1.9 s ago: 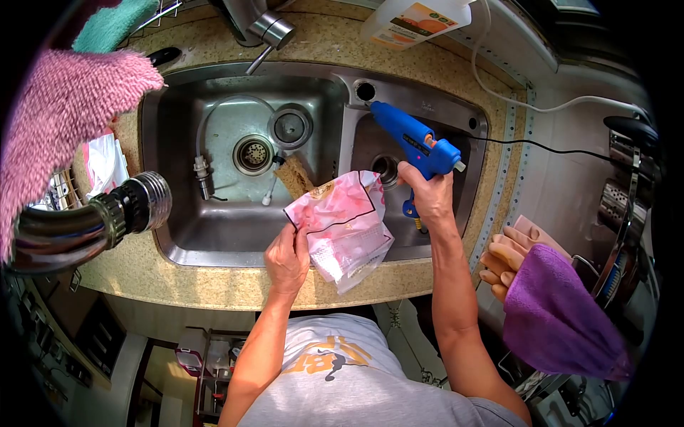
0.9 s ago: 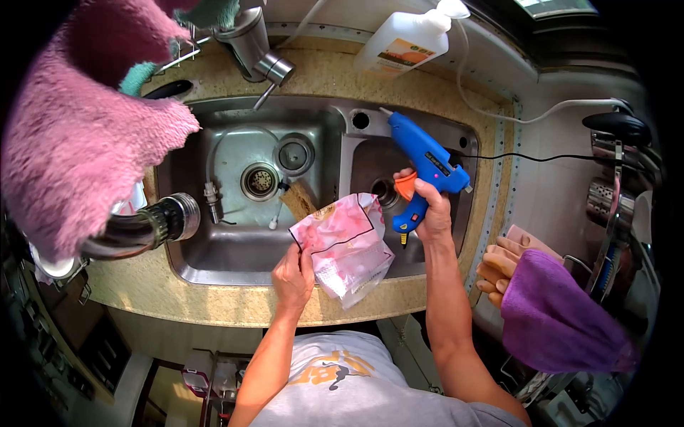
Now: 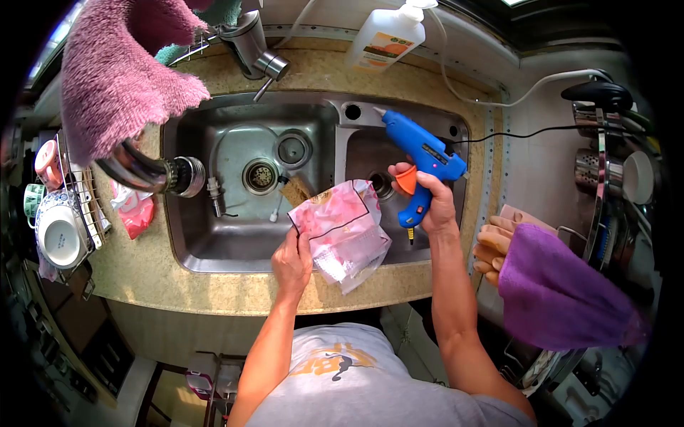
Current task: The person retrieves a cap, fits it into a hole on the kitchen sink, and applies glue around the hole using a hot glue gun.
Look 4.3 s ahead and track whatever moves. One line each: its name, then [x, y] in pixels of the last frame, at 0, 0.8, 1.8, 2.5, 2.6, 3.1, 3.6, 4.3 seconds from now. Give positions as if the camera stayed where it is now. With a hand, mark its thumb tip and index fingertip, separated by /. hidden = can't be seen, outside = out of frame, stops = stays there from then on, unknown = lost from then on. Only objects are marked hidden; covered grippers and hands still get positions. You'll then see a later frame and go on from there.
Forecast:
blue hot glue gun: [423, 156] [366, 230] [360, 275] stops
pink printed plastic bag: [344, 232] [348, 242] [376, 255] stops
small round metal cap: hidden outside outside outside outside outside [360, 132] [353, 110]
left hand: [305, 235]/[300, 234] [330, 247]/[322, 246] [344, 290]/[336, 304] [389, 38]/[381, 28] outside outside [356, 136]/[348, 131] [350, 102]/[343, 101]
right hand: [417, 173]/[408, 157] [373, 245]/[366, 230] [362, 287]/[359, 292] [358, 298]/[371, 305] [365, 296]/[374, 305] [403, 285]/[403, 297] [378, 137]/[375, 130] [360, 105]/[359, 105]

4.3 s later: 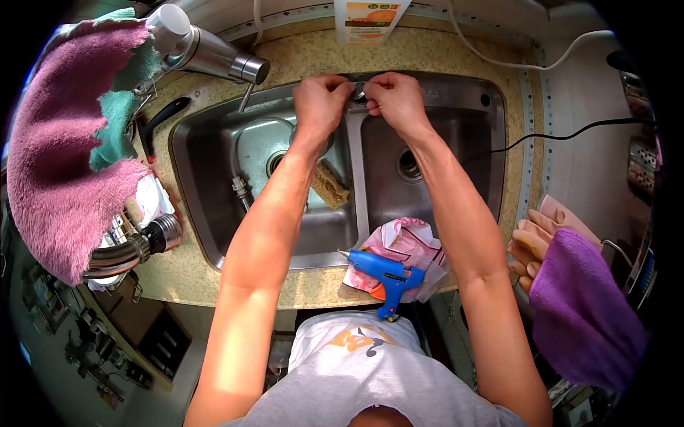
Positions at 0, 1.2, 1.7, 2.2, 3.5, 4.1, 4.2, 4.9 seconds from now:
left hand: [352, 86]/[346, 84] [356, 96]/[342, 104] [359, 94]/[341, 107] [359, 95]/[340, 108] [282, 227]/[279, 224] [287, 236]/[283, 228] [287, 236]/[283, 228] [324, 159]/[327, 142]
right hand: [366, 86]/[366, 86] [366, 90]/[377, 92] [363, 91]/[378, 94] [363, 92]/[377, 94] [358, 94]/[357, 88] [357, 99]/[365, 98] [358, 99]/[364, 98] [377, 90]/[382, 88]

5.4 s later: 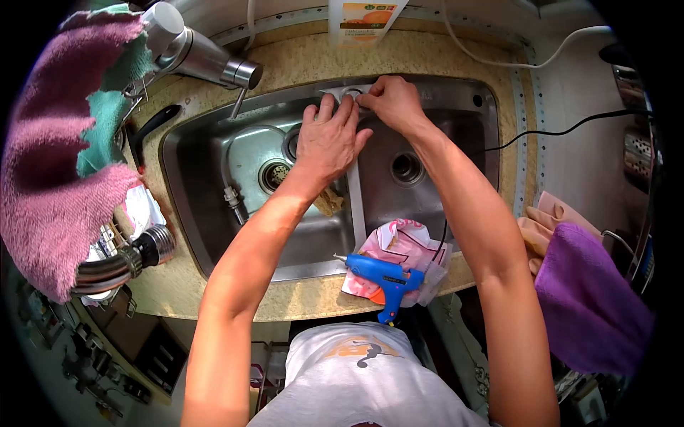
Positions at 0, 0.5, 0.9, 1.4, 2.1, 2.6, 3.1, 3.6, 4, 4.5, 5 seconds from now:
blue hot glue gun: [388, 279] [388, 279] [388, 279] [388, 279] [388, 279] [388, 279] [388, 279] [388, 279] [389, 274] [395, 277] [400, 290]
left hand: [365, 133]/[355, 103] [372, 126]/[353, 106] [370, 124]/[354, 110] [366, 123]/[355, 113] [284, 245]/[284, 236] [282, 254]/[278, 243] [284, 254]/[280, 242] [291, 257]/[292, 246] [337, 276]/[326, 268] [350, 285]/[340, 285] [347, 284]/[339, 287]
right hand: [357, 100]/[371, 97] [356, 102]/[373, 99] [359, 100]/[373, 100] [359, 98]/[371, 99] [352, 100]/[369, 103] [349, 103]/[370, 104] [348, 105]/[370, 103] [426, 279]/[430, 279] [385, 302]/[403, 293] [392, 310]/[405, 291] [406, 321]/[397, 307]

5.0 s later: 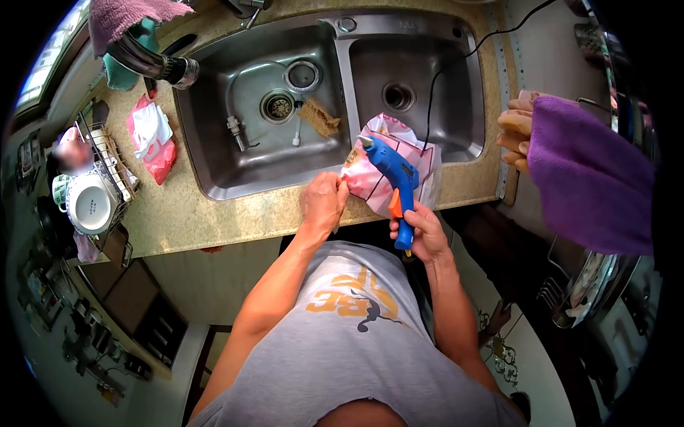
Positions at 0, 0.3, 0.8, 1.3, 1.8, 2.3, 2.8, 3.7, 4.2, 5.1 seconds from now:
blue hot glue gun: [398, 178] [403, 179] [427, 172] [426, 172] [455, 169] [437, 103] [416, 23] [425, 123] [425, 133] [459, 113]
pink printed plastic bag: [393, 164] [388, 167] [382, 160] [370, 162] [361, 167] [342, 189] [339, 175] [342, 89] [337, 91] [333, 99]
left hand: [345, 183]/[337, 187] [345, 181]/[339, 183] [350, 165]/[353, 154] [353, 164]/[360, 154] [331, 165]/[332, 151] [309, 182]/[317, 168] [303, 165]/[305, 158] [323, 101]/[333, 83] [314, 106]/[326, 92] [296, 112]/[301, 97]
right hand: [406, 211]/[396, 203] [422, 217]/[401, 207] [443, 211]/[408, 196] [445, 205]/[410, 196] [467, 199]/[426, 194] [442, 147]/[435, 126] [413, 67]/[406, 48] [424, 152]/[419, 144] [422, 158]/[419, 152] [472, 156]/[450, 133]

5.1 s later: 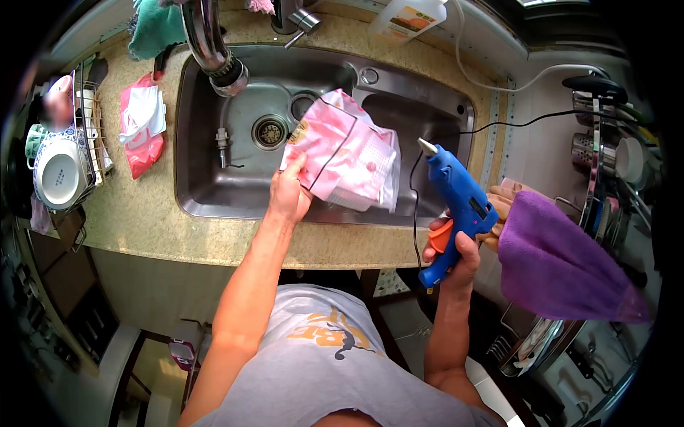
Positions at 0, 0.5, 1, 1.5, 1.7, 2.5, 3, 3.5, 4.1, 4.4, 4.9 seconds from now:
blue hot glue gun: [461, 200] [443, 181] [445, 188] [430, 191] [436, 193] [434, 192] [418, 197] [418, 201] [418, 204] [421, 200] [414, 118]
pink printed plastic bag: [346, 152] [356, 162] [331, 147] [335, 140] [308, 126] [345, 194] [360, 205] [351, 203] [353, 200] [352, 195] [342, 195]
left hand: [303, 152]/[311, 137] [335, 162]/[346, 147] [288, 152]/[291, 139] [297, 149]/[300, 131] [263, 145]/[263, 129] [316, 185]/[324, 172] [323, 187]/[315, 171] [290, 167]/[296, 172] [310, 180]/[305, 180] [317, 182]/[318, 183] [302, 199]/[294, 204]
right hand: [461, 237]/[443, 211] [439, 209]/[435, 183] [441, 214]/[432, 193] [423, 214]/[420, 196] [428, 217]/[425, 196] [431, 217]/[422, 194] [412, 218]/[412, 207] [415, 220]/[414, 202] [419, 219]/[414, 215] [428, 216]/[418, 211] [402, 134]/[413, 129]

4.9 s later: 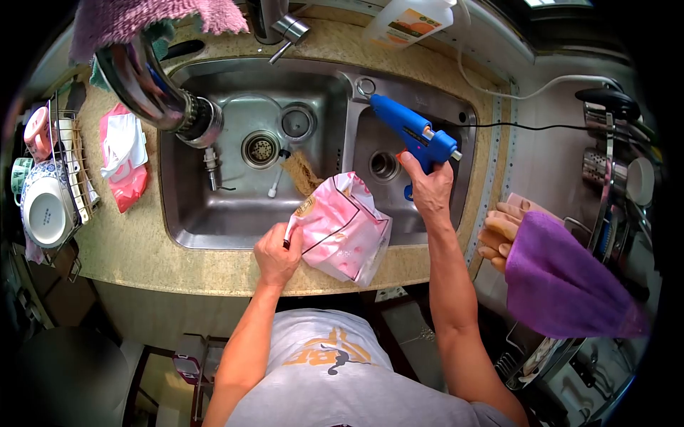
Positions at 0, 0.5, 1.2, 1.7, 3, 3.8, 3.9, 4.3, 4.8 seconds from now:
blue hot glue gun: [417, 135] [399, 129] [363, 139] [362, 137] stops
right hand: [404, 154]/[416, 146] [391, 149]/[402, 139] [374, 165]/[384, 130] [367, 167]/[380, 134] [362, 166]/[375, 134] stops

